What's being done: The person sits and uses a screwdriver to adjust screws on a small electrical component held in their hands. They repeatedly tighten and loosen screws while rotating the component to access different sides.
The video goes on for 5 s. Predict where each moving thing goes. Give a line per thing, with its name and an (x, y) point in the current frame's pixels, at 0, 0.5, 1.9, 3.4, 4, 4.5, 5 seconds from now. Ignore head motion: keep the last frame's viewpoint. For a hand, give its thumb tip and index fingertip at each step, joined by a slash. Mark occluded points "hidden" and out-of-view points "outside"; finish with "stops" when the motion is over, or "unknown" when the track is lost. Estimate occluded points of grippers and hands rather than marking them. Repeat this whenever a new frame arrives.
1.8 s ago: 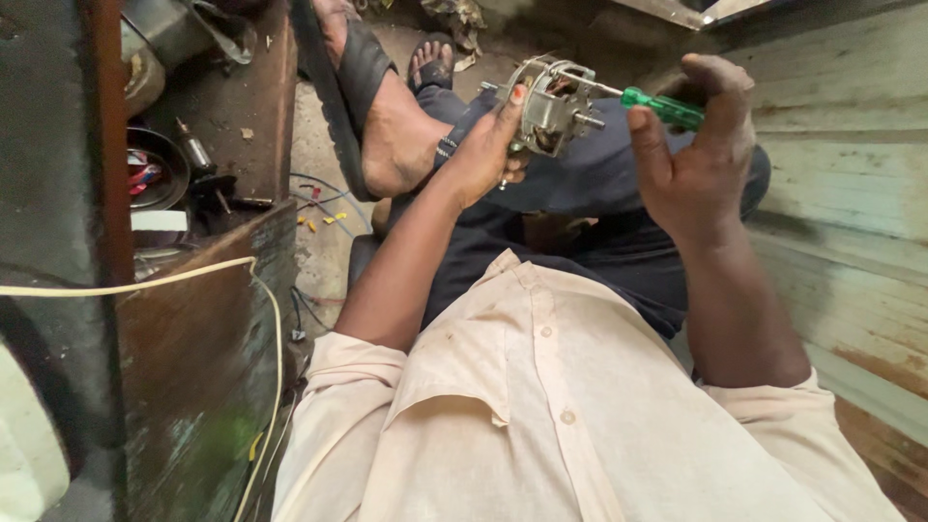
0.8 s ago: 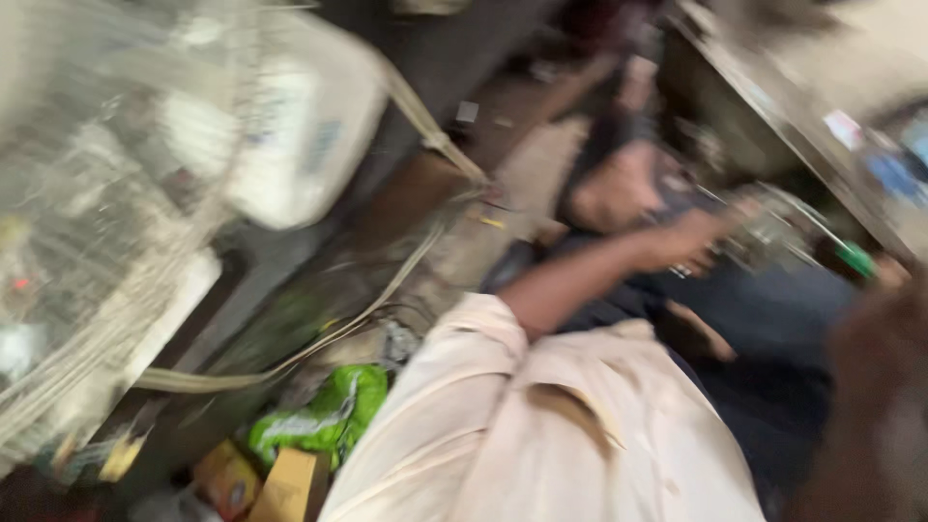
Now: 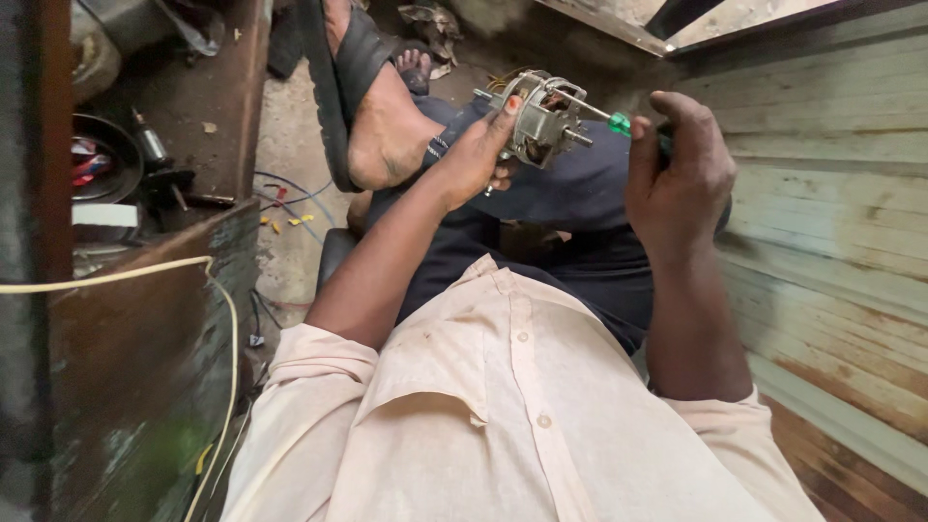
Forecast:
green-handled screwdriver: (621, 125) (627, 123) (634, 125) (634, 126) (639, 123) (641, 127) (624, 132)
right hand: (645, 115)/(664, 99) (627, 126)/(666, 102) (640, 128)/(669, 97) (653, 126)/(659, 118) (656, 128)/(668, 115) (660, 138)/(667, 122) (621, 126)/(655, 110)

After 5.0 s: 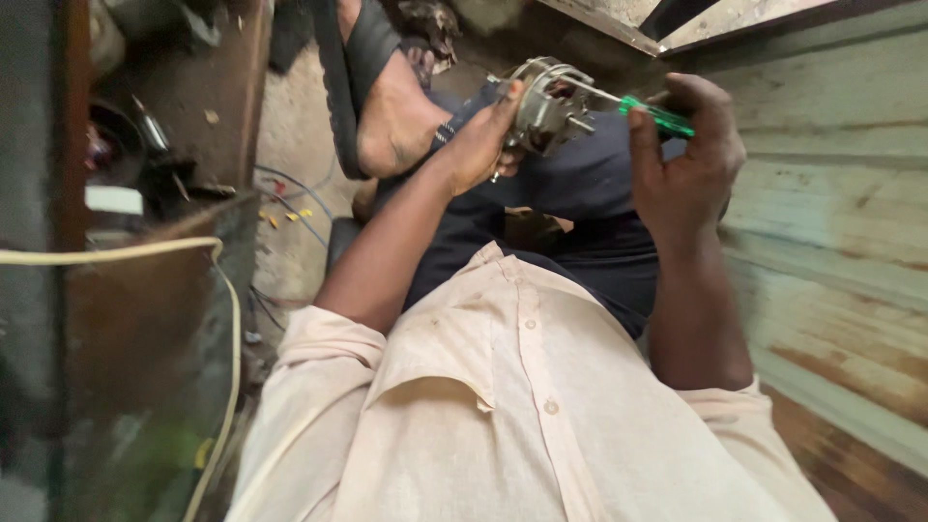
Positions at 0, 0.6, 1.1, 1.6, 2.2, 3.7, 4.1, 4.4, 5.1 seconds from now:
small metal electric motor: (547, 106) (527, 99) (527, 106) (528, 109) (526, 112) (526, 102) (523, 101) (527, 102) (517, 86)
green-handled screwdriver: (638, 109) (624, 94) (659, 132) (643, 131) hidden hidden hidden hidden hidden
left hand: (511, 83)/(543, 121) (485, 72)/(530, 108) (480, 78)/(525, 113) (482, 80)/(525, 113) (480, 90)/(514, 123) (502, 83)/(527, 98) (501, 82)/(526, 105) (502, 84)/(528, 103) (469, 63)/(509, 106)
right hand: (636, 103)/(670, 84) (619, 103)/(648, 74) (659, 141)/(686, 139) (638, 144)/(661, 145) (628, 121)/(634, 109) (547, 88)/(553, 66) (545, 88)/(550, 81) (552, 91)/(559, 86) (597, 103)/(601, 102)

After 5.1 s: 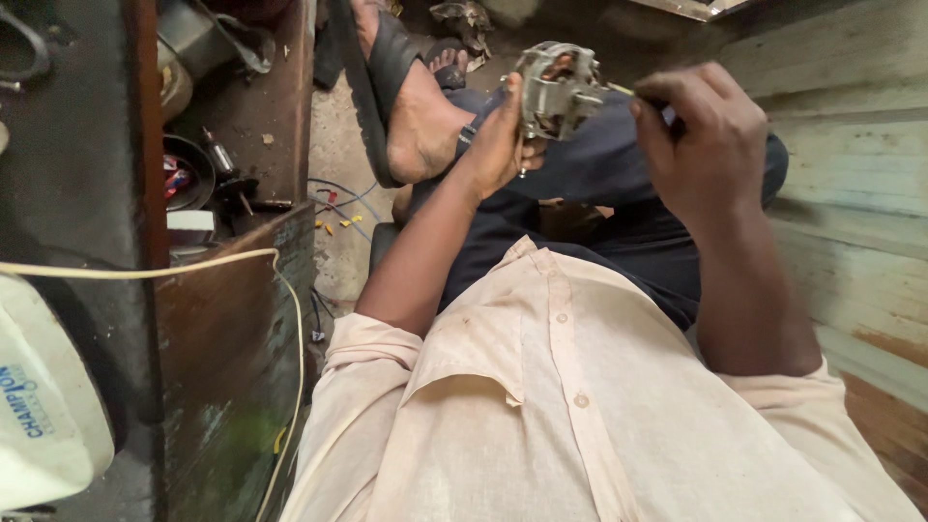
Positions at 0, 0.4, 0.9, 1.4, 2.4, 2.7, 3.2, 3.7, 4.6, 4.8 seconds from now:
long metal screw: (621, 90) (601, 141) hidden hidden hidden (569, 74) (630, 97) (578, 123) (581, 116) (578, 114)
left hand: (507, 75)/(550, 111) (498, 74)/(552, 107) (517, 79)/(559, 108) (528, 90)/(560, 113) (533, 92)/(562, 106) (537, 94)/(560, 110) (509, 81)/(553, 107) (498, 75)/(549, 101) stops
right hand: (641, 102)/(646, 101) (614, 149)/(620, 139) (592, 85)/(594, 71) (589, 71)/(589, 65) (579, 93)/(572, 67) (576, 89)/(574, 74) (637, 103)/(641, 100) (588, 135)/(591, 125) (578, 121)/(588, 107) (589, 121)/(594, 107)

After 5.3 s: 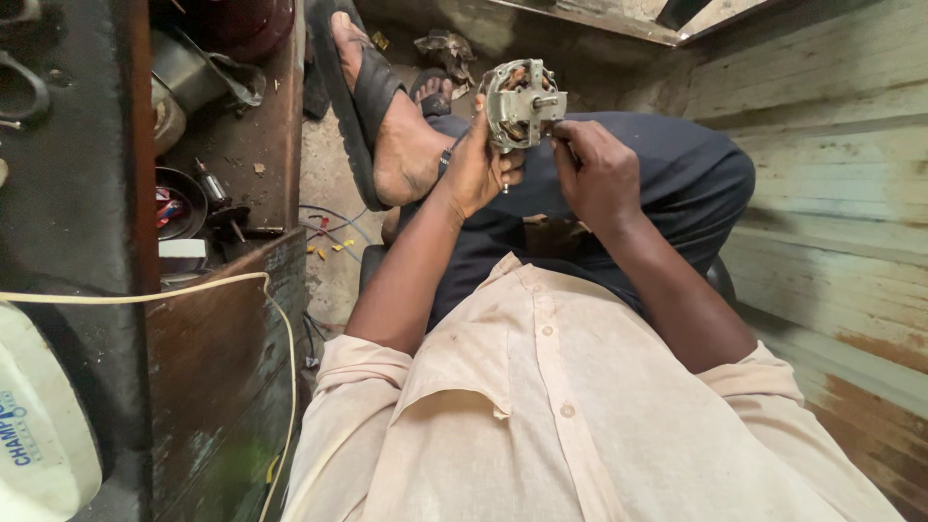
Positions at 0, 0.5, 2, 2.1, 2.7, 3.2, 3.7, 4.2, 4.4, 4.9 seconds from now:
right hand: (556, 139)/(557, 128) (562, 134)/(571, 125) (598, 146)/(636, 109) (599, 146)/(636, 111) (600, 141)/(630, 115) (601, 139)/(631, 110) (601, 140)/(632, 113) (596, 137)/(629, 112) (589, 138)/(628, 108) (604, 139)/(627, 102)

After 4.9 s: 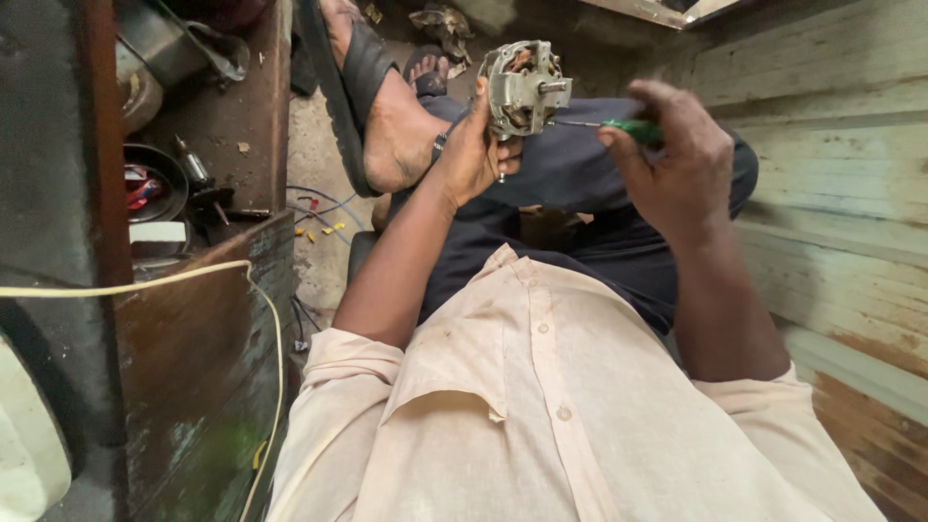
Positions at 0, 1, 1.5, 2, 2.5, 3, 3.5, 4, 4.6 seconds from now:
small metal electric motor: (525, 88) (526, 89) (524, 90) (502, 89) (476, 94) (468, 100) (464, 106) (454, 110) (451, 111)
green-handled screwdriver: (618, 128) (617, 124) (625, 122) (614, 120) (598, 122) (594, 112) (580, 121) (573, 115) (559, 115)
left hand: (479, 84)/(518, 108) (480, 84)/(519, 107) (483, 77)/(523, 107) (460, 79)/(499, 103) (428, 94)/(468, 105) (413, 105)/(463, 96) (417, 119)/(464, 122) (407, 124)/(455, 128) (405, 121)/(451, 130)
right hand: (611, 132)/(637, 93) (618, 116)/(642, 91) (614, 111)/(652, 81) (605, 111)/(629, 86) (579, 123)/(606, 82) (565, 110)/(594, 78) (562, 123)/(583, 83) (552, 119)/(573, 77) (556, 125)/(566, 86)

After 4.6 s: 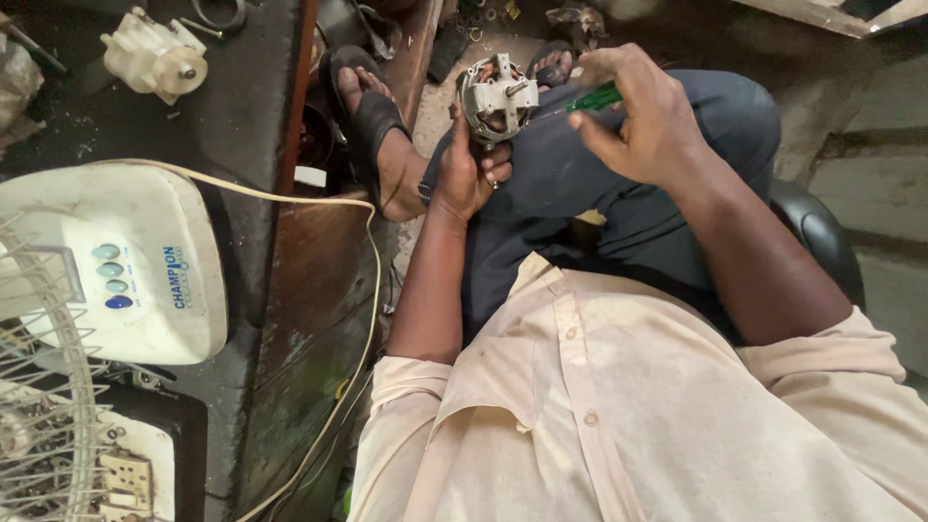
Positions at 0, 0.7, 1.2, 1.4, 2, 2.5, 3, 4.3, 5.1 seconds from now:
small metal electric motor: (497, 99) (429, 111) (400, 261) (402, 267) (419, 258) (426, 245) (434, 232) (454, 186) (511, 53)
green-handled screwdriver: (583, 101) (529, 93) (521, 179) (528, 179) (521, 217) (483, 305) (471, 286) (528, 239) (562, 106)
left hand: (454, 107)/(497, 117) (406, 142)/(439, 136) (368, 281)/(415, 292) (367, 289)/(418, 303) (385, 277)/(424, 274) (394, 266)/(435, 253) (393, 261)/(431, 236) (406, 198)/(459, 184) (462, 52)/(518, 57)
right hand: (580, 110)/(590, 73) (543, 106)/(548, 74) (514, 193)/(505, 159) (534, 198)/(521, 162) (518, 229)/(520, 187) (486, 318)/(471, 282) (465, 305)/(457, 264) (522, 260)/(530, 217) (571, 124)/(570, 75)

